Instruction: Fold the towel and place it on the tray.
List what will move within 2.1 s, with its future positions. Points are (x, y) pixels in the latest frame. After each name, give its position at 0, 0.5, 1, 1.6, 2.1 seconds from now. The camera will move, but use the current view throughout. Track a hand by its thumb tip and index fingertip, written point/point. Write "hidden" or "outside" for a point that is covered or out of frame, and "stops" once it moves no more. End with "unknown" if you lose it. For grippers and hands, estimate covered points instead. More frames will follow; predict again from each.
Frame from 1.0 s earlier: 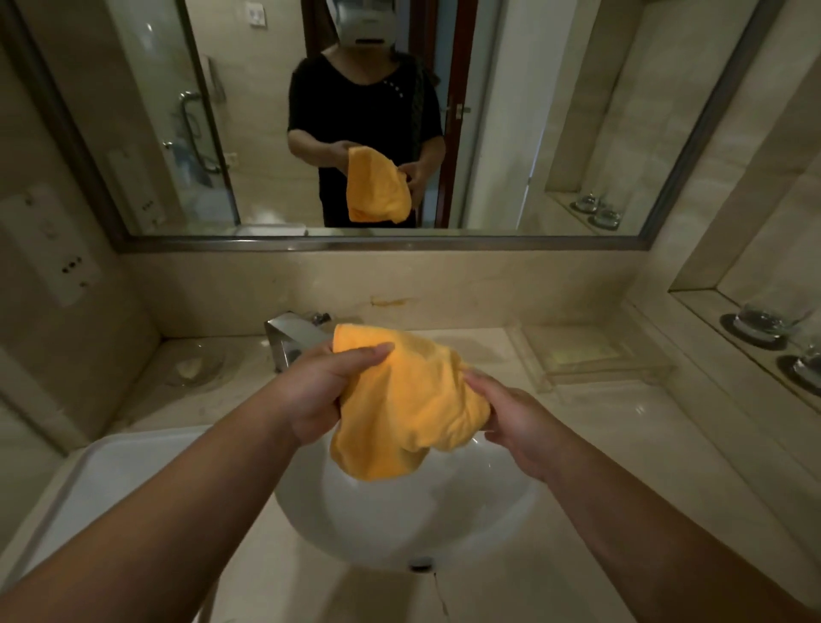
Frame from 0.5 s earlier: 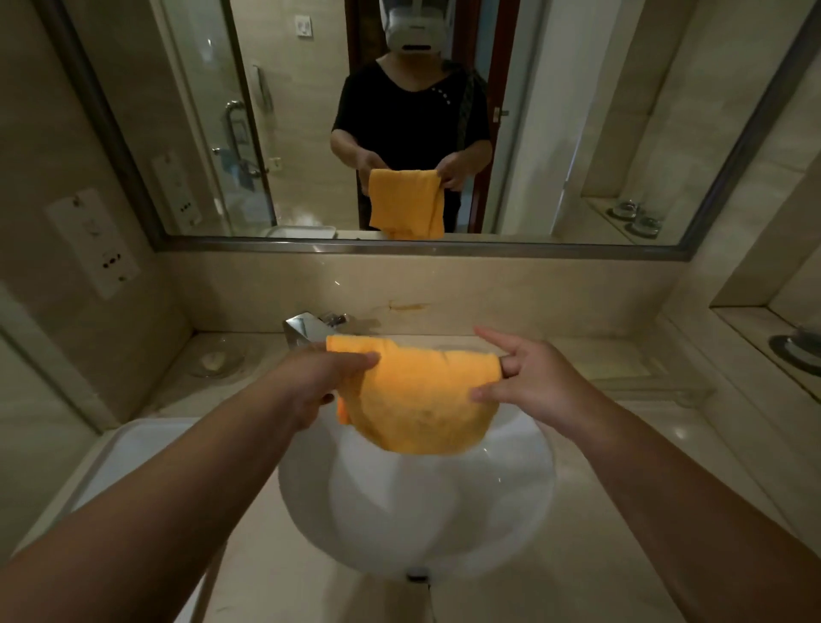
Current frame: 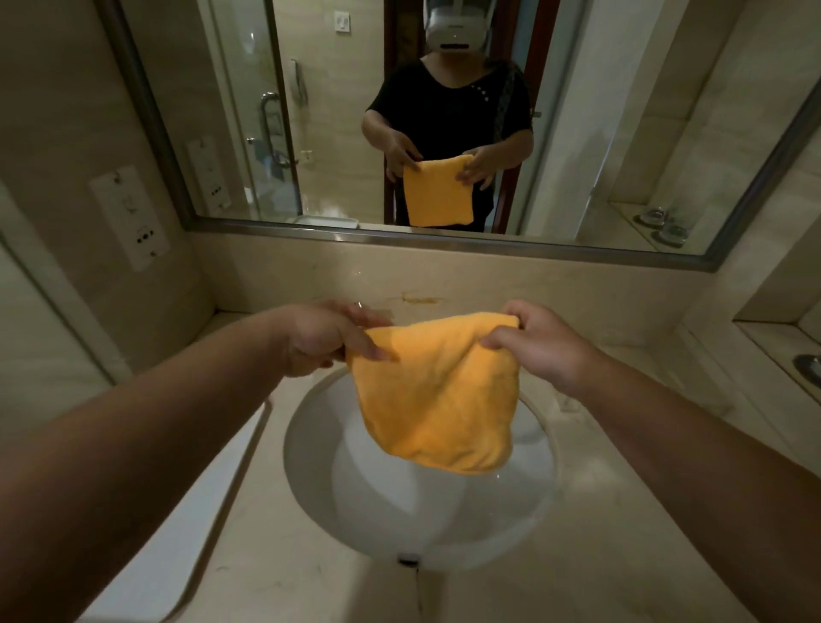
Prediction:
orange towel: (439, 392) (429, 361) (273, 431) (155, 439) (157, 472)
left hand: (390, 359)/(407, 333) (394, 326)/(372, 311) (214, 399)/(207, 388) (72, 482)/(88, 476) (77, 545)/(91, 534)
right hand: (476, 337)/(487, 329) (474, 310)/(475, 302) (330, 364)/(326, 352) (198, 495)/(186, 467) (177, 547)/(183, 527)

